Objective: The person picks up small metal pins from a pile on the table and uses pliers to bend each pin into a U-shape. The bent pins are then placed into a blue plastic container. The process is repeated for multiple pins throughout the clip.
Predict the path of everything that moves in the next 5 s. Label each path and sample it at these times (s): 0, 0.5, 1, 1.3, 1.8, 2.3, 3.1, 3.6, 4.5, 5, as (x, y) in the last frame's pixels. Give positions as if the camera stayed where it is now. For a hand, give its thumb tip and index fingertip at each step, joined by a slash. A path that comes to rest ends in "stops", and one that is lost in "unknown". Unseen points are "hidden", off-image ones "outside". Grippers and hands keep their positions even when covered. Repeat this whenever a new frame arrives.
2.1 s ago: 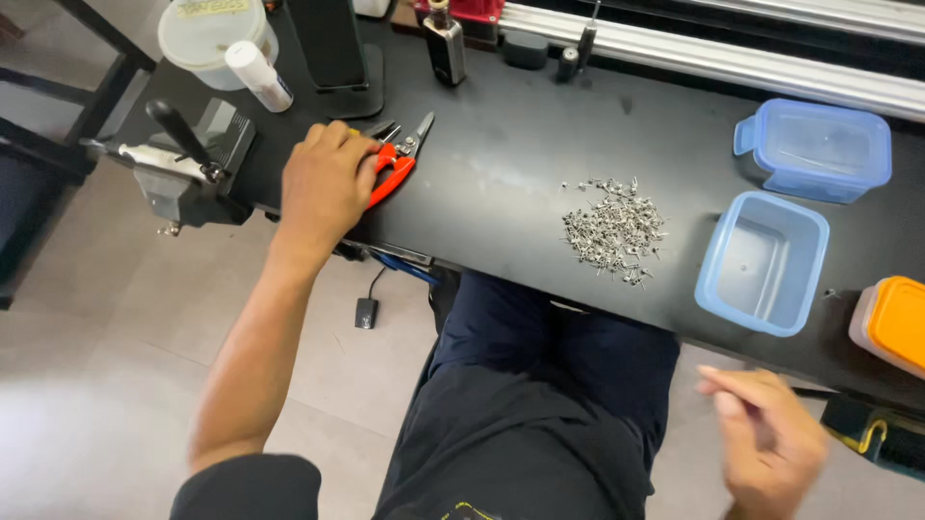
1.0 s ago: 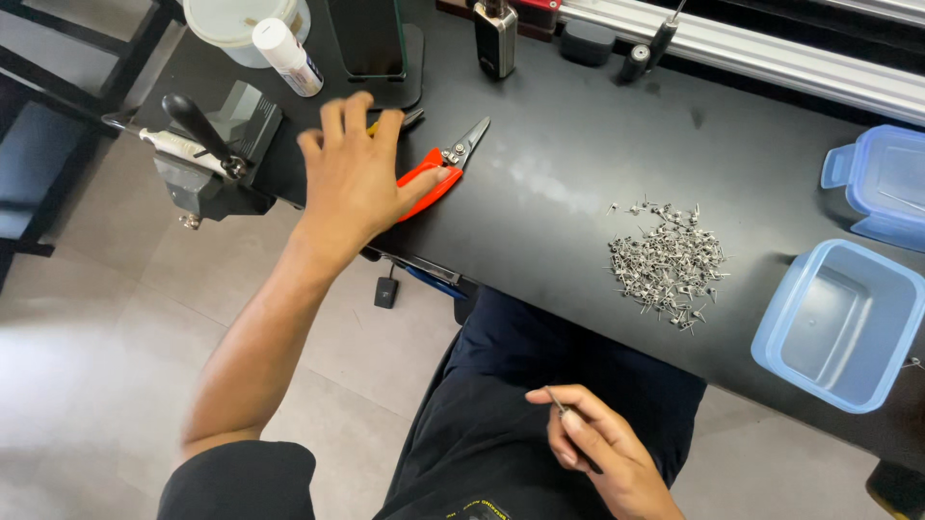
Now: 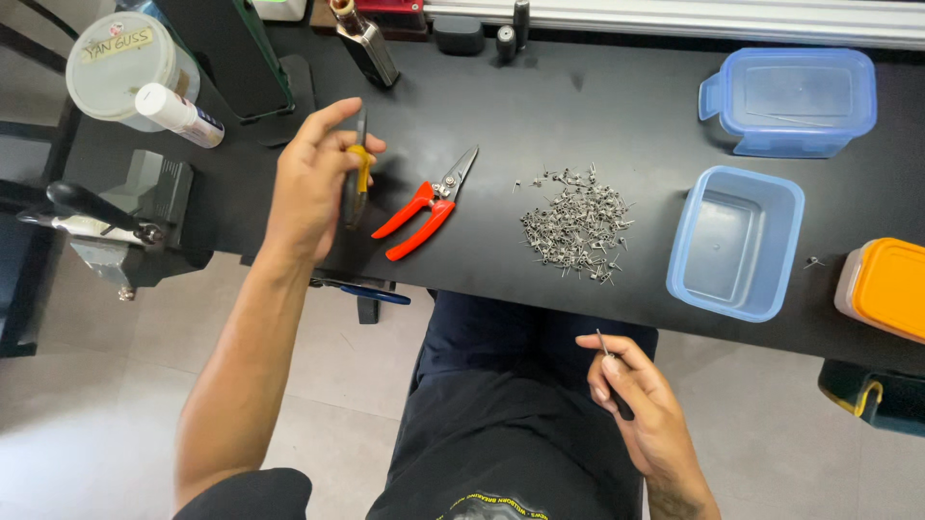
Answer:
yellow-handled pliers: (358, 162) (421, 228) (444, 227) (458, 227) (428, 205) (569, 241) (554, 267) (553, 255) (532, 264) (591, 316)
black-handled thin metal rod tool: (613, 373) (595, 379) (600, 382) (617, 400) (777, 396) (762, 325) (681, 329) (745, 335) (645, 349) (673, 368)
left hand: (361, 164)/(368, 108) (455, 240)/(428, 201) (450, 228)/(443, 208) (450, 226)/(438, 226) (457, 221)/(432, 197) (558, 248)/(586, 215) (565, 269)/(574, 252) (574, 256)/(579, 246) (572, 263)/(571, 264) (636, 333)/(627, 339)
right hand: (608, 363)/(580, 344) (591, 367)/(566, 347) (597, 373)/(573, 351) (613, 391)/(589, 367) (749, 378)/(758, 340) (739, 301)/(739, 275) (672, 333)/(670, 292) (725, 324)/(740, 282) (633, 345)/(647, 277) (646, 360)/(654, 352)

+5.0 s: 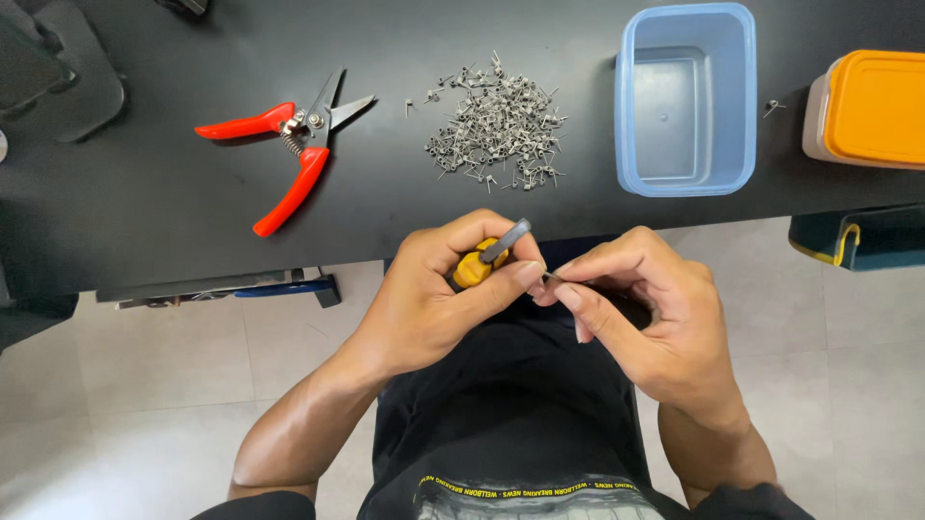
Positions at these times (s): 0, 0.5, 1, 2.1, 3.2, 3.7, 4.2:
yellow-handled pliers: (480, 260) (491, 255) (536, 275) (534, 293) (540, 286) (546, 285) (487, 209)
black-handled thin metal rod tool: (596, 293) (602, 266) (640, 263) (636, 278) (650, 282) (662, 281) (699, 221)
small coiled metal pin: (548, 276) (560, 243) (611, 233) (625, 248) (646, 259) (652, 258) (658, 93)
left hand: (538, 267)/(531, 276) (542, 252)/(535, 239) (539, 277)/(570, 221) (540, 290)/(567, 241) (537, 277)/(587, 242) (537, 273)/(584, 237) (490, 207)/(507, 176)
right hand: (564, 292)/(571, 280) (576, 264)/(578, 236) (618, 241)/(631, 239) (639, 266)/(632, 252) (652, 252)/(637, 264) (666, 253)/(680, 258) (701, 204)/(707, 179)

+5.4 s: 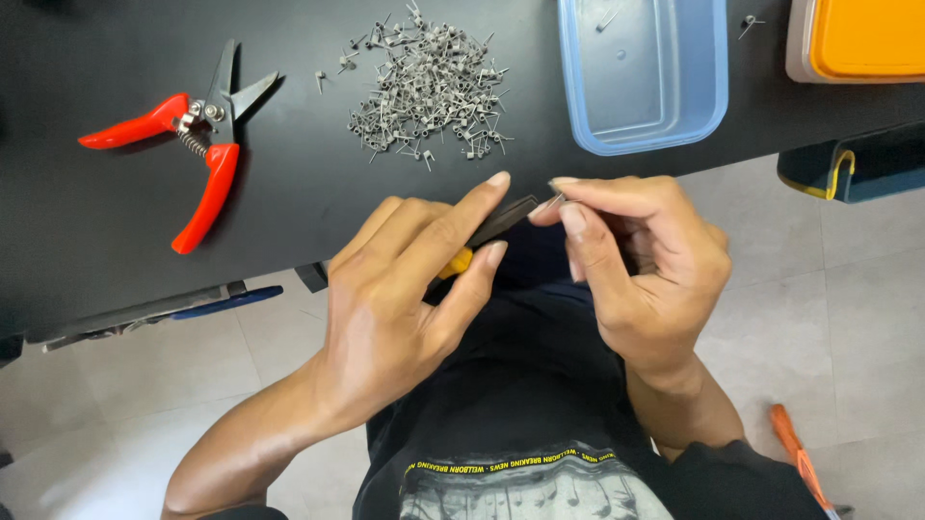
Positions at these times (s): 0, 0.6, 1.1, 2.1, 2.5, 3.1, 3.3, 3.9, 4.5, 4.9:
yellow-handled pliers: (465, 250) (485, 265) (496, 296) (487, 279) (493, 290) (489, 273) (491, 273) (460, 165) (447, 176) (459, 170)
black-handled thin metal rod tool: (596, 227) (607, 232) (617, 257) (604, 264) (622, 267) (619, 248) (619, 241) (627, 193) (560, 210) (564, 214)
small coiled metal pin: (558, 198) (569, 203) (597, 228) (595, 239) (617, 246) (603, 235) (601, 230) (662, 73) stops
left hand: (496, 241)/(499, 187) (496, 256)/(520, 198) (508, 276)/(532, 228) (499, 256)/(544, 220) (494, 269)/(545, 242) (472, 250)/(531, 216) (480, 254)/(534, 217) (478, 151)/(459, 141) (438, 161)/(449, 146) (455, 158)/(463, 148)
right hand: (571, 205)/(564, 187) (578, 208)/(586, 200) (609, 232)/(623, 218) (617, 242)/(617, 235) (630, 231)/(609, 251) (624, 224)/(635, 221) (632, 222)/(638, 219) (634, 168)/(629, 114) (554, 191)/(530, 157) (558, 196)/(534, 162)

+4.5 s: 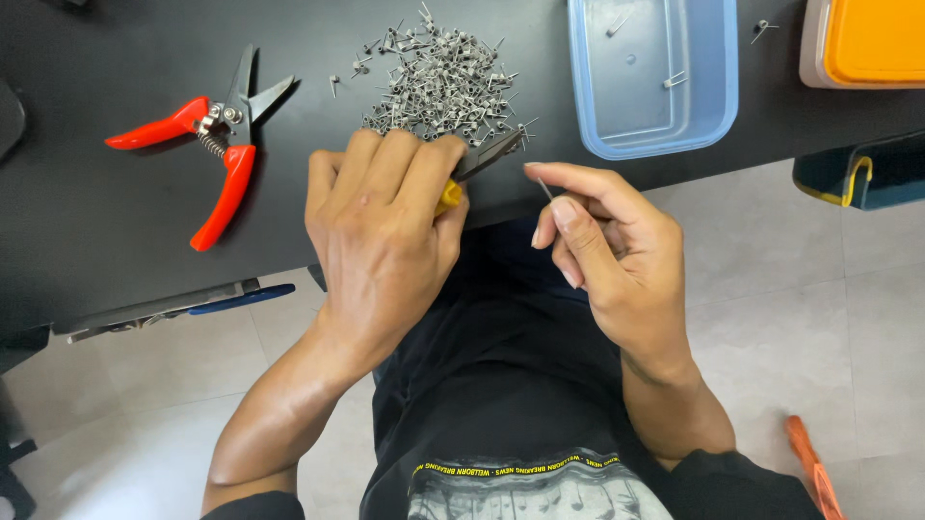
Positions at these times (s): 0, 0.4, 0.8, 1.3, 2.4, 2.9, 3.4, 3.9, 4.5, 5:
yellow-handled pliers: (454, 185) (466, 179) (481, 262) (482, 263) (477, 276) (484, 299) (464, 292) (485, 282) (486, 289) (481, 281)
black-handled thin metal rod tool: (565, 220) (570, 224) (540, 257) (544, 260) (591, 250) (587, 273) (598, 254) (595, 270) (604, 271) (614, 255)
small coiled metal pin: hidden hidden hidden hidden (560, 222) (573, 245) (591, 227) (585, 244) (597, 252) (599, 242)
left hand: (445, 171)/(456, 156) (461, 167)/(469, 158) (458, 205)/(481, 208) (487, 226)/(484, 211) (494, 272)/(512, 211) (494, 279)/(516, 233) (481, 276)/(506, 231) (497, 264)/(538, 226) (486, 265)/(531, 236) (482, 266)/(521, 227)
right hand: (559, 201)/(536, 167) (563, 206)/(540, 172) (529, 237)/(496, 211) (535, 244)/(506, 212) (562, 234)/(579, 218) (595, 246)/(594, 236) (613, 244)/(601, 223) (607, 246)/(608, 243) (605, 238)/(595, 246) (620, 231)/(636, 235)

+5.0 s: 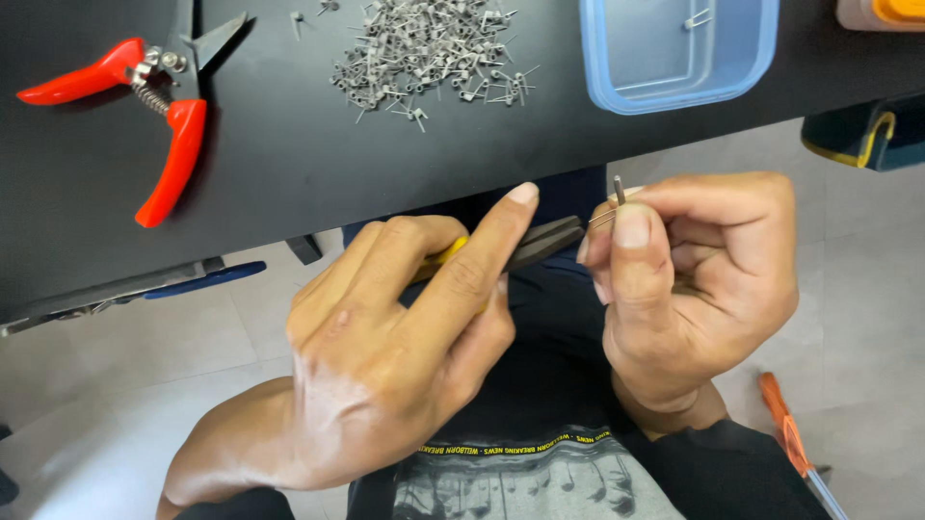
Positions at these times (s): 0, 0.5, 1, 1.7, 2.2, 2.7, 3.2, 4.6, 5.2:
yellow-handled pliers: (474, 261) (398, 148) (455, 245) (434, 231) (448, 240) (452, 246) (450, 253) (463, 277) (474, 282)
black-handled thin metal rod tool: (627, 228) (666, 159) (529, 218) (581, 198) (584, 198) (596, 204) (592, 206) (580, 246) (590, 242)
small coiled metal pin: (611, 214) (656, 13) stops
small coiled metal pin: hidden hidden hidden (538, 172) (540, 180) (555, 182) (558, 186) (558, 219) (572, 220)
left hand: (474, 243)/(521, 197) (400, 131)/(400, 111) (456, 190)/(467, 173) (470, 216)/(472, 156) (461, 226)/(483, 165) (467, 233)/(490, 174) (463, 236)/(486, 181) (477, 256)/(502, 206) (493, 256)/(523, 206)
right hand: (637, 201)/(651, 205) (672, 129)/(691, 61) (526, 197)/(477, 161) (558, 181)/(555, 164) (558, 184)/(562, 175) (562, 191)/(577, 178) (578, 185)/(562, 158) (585, 223)/(577, 217) (605, 224)/(604, 215)

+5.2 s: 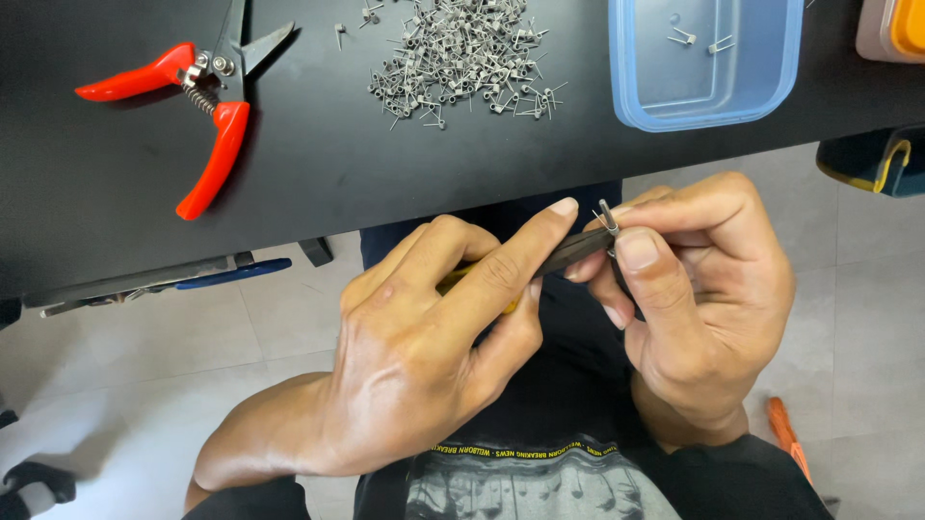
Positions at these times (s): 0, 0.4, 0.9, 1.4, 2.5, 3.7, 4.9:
yellow-handled pliers: (506, 283) (502, 269) (494, 268) (487, 268) (431, 233) (486, 285) (509, 286)
black-handled thin metal rod tool: (619, 250) (632, 264) (628, 240) (626, 243) (558, 245) (600, 249) (628, 261)
small coiled metal pin: (610, 225) (628, 245) (617, 225) (621, 229) (698, 27) stops
small coiled metal pin: hidden hidden hidden hidden (518, 217) (588, 223) (621, 237)
left hand: (524, 260)/(558, 213) (484, 260)/(561, 219) (481, 243)/(546, 204) (479, 245)/(531, 204) (503, 216)/(498, 211) (498, 256)/(528, 208) (519, 252)/(563, 211)
right hand: (634, 233)/(632, 224) (644, 234)/(634, 239) (628, 213)/(628, 217) (630, 220)/(641, 221) (538, 224)/(536, 207) (614, 222)/(615, 211) (644, 229)/(635, 228)

